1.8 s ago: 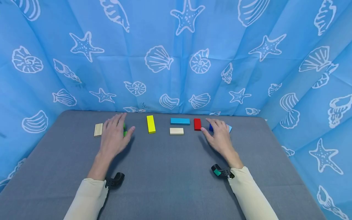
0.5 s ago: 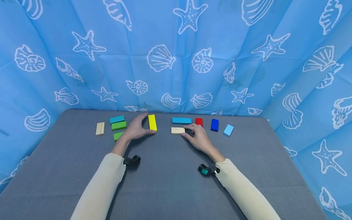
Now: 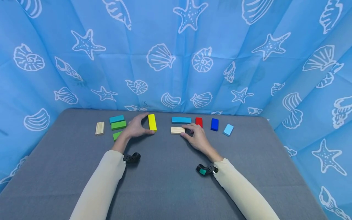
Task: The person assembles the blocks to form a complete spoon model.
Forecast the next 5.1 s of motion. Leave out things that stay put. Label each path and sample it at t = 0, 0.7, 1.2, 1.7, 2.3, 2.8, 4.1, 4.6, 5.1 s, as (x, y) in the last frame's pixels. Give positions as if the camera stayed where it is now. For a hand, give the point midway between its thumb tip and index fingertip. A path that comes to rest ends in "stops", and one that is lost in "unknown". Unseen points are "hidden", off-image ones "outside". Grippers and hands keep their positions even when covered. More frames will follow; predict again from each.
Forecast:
long yellow block: (152, 122) (159, 126) (170, 146) (172, 154) stops
natural wood block: (178, 130) (177, 130) (178, 130) (178, 130) (178, 130) (178, 130) (178, 131) (173, 137) (171, 139)
left hand: (154, 122) (161, 126) (173, 145) (176, 153) stops
right hand: (185, 130) (185, 131) (185, 130) (185, 131) (185, 131) (185, 131) (185, 132) (180, 138) (178, 139)

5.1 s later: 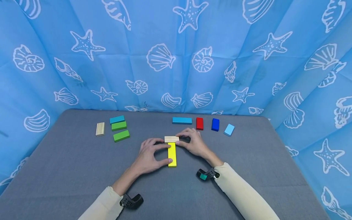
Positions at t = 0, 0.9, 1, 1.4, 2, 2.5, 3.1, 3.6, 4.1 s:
right hand: (179, 140) (179, 140) (179, 140) (179, 140) (189, 136) (212, 127) (233, 124) (235, 127) (233, 129)

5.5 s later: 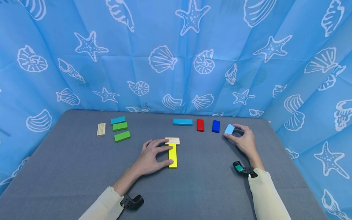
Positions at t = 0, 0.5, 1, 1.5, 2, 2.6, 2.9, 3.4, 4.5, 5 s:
light blue block: (229, 130) (226, 129) (222, 128) (215, 129) (207, 135) (200, 144) (196, 148) (192, 156) (182, 170) (180, 173)
right hand: (233, 130) (230, 129) (226, 128) (218, 129) (210, 135) (202, 144) (198, 148) (195, 156) (183, 170) (181, 172)

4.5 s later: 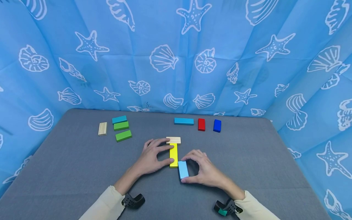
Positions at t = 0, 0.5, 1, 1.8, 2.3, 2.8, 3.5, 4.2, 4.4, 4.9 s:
light blue block: (183, 170) (181, 172) (176, 175) stops
right hand: (185, 169) (182, 172) (177, 175) (176, 176) (176, 176) (179, 174) (193, 158) (213, 143) (218, 138) (224, 132)

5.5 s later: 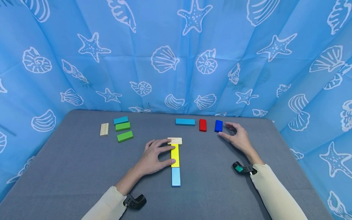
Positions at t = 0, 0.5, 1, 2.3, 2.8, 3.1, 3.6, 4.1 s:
dark blue block: (219, 126) (219, 126) (219, 126) (215, 133) (209, 140) (204, 144) (200, 152) (195, 159)
right hand: (226, 128) (223, 125) (222, 126) (218, 133) (212, 140) (207, 144) (202, 152) (197, 158)

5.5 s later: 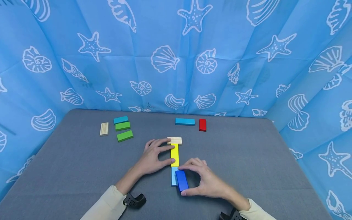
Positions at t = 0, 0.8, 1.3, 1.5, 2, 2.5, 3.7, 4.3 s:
dark blue block: (182, 181) (177, 192) (177, 194) stops
right hand: (183, 180) (177, 191) (176, 194) (176, 196) (176, 197) stops

